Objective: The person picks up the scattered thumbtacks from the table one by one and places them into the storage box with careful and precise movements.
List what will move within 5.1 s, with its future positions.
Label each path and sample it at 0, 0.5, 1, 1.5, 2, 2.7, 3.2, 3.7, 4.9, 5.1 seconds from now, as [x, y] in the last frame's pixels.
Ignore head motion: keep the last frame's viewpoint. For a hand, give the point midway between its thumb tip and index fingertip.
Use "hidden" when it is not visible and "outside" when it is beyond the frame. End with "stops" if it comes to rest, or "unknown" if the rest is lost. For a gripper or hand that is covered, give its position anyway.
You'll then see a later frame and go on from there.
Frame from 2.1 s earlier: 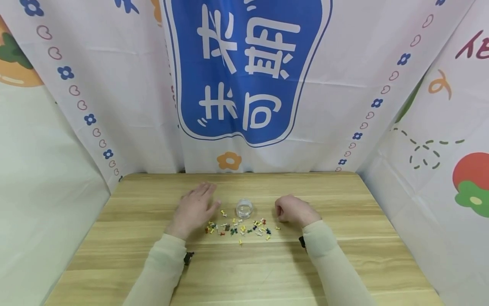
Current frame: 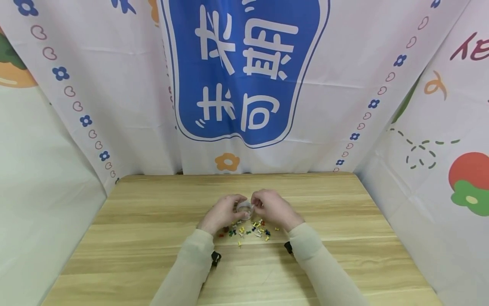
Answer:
yellow thumbtack: [277, 229] [277, 229] [277, 229] hidden hidden [265, 216] [257, 208] [250, 205] hidden hidden

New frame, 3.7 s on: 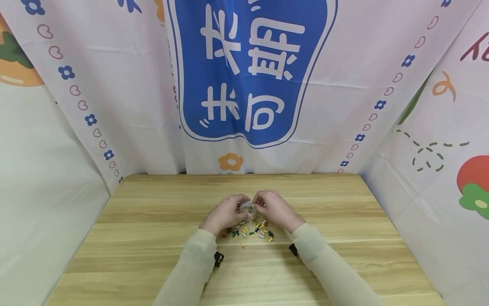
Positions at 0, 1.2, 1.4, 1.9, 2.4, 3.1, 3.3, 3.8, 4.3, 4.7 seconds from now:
red thumbtack: [266, 224] [266, 224] [266, 224] [266, 224] [264, 219] [262, 213] [259, 211] [253, 209] hidden hidden
right hand: [247, 206] [258, 221] [260, 225] [261, 227] unknown

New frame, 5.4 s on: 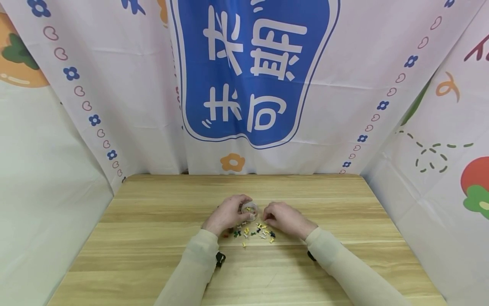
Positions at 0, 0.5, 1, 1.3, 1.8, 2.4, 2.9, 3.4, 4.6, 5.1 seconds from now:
white thumbtack: [264, 221] [264, 214] [263, 207] [259, 205] [252, 205] hidden hidden hidden hidden hidden
blue thumbtack: [272, 233] [272, 233] [272, 233] [272, 233] [272, 233] [272, 233] [272, 233] [272, 233] [270, 224] [267, 214]
right hand: [258, 222] [259, 214] [257, 208] [253, 206] [246, 207] [252, 209] [257, 218] [262, 229] [264, 224] [260, 215]

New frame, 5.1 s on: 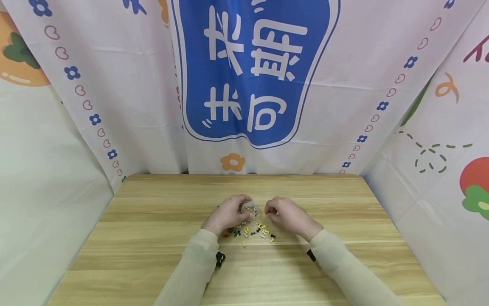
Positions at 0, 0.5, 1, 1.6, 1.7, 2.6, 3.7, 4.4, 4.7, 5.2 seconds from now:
blue thumbtack: [267, 214] [260, 207] [254, 206] [254, 210] [254, 210] [254, 210] hidden hidden hidden hidden
blue thumbtack: [273, 236] [273, 236] [273, 236] [273, 236] [273, 236] [273, 235] [270, 226] [263, 213] [258, 207] [254, 206]
right hand: [260, 215] [254, 208] [247, 206] [253, 212] [254, 214] [264, 232] [265, 227] [256, 214] [252, 208] [247, 205]

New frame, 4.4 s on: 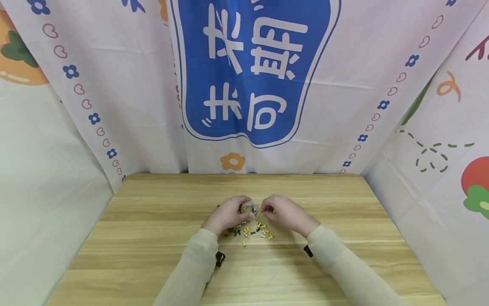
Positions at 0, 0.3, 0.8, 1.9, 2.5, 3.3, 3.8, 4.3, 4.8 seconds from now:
blue thumbtack: [263, 212] [258, 207] [254, 205] hidden hidden hidden hidden hidden hidden
yellow thumbtack: [270, 236] [270, 236] [270, 236] [270, 236] [269, 235] [268, 235] [265, 226] [261, 218] [255, 208]
right hand: [256, 214] [252, 208] [247, 205] [259, 225] [263, 238] [263, 237] unknown

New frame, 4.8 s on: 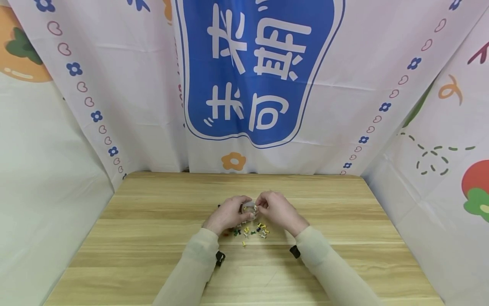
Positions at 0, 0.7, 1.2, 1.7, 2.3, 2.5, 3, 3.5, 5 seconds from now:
yellow thumbtack: [267, 232] [267, 232] [267, 232] [266, 231] [265, 231] [264, 229] [261, 217] [257, 208] [253, 213]
right hand: [250, 208] [250, 208] [255, 217] [259, 228] [259, 230] [260, 227] [255, 218] [251, 209] [256, 225]

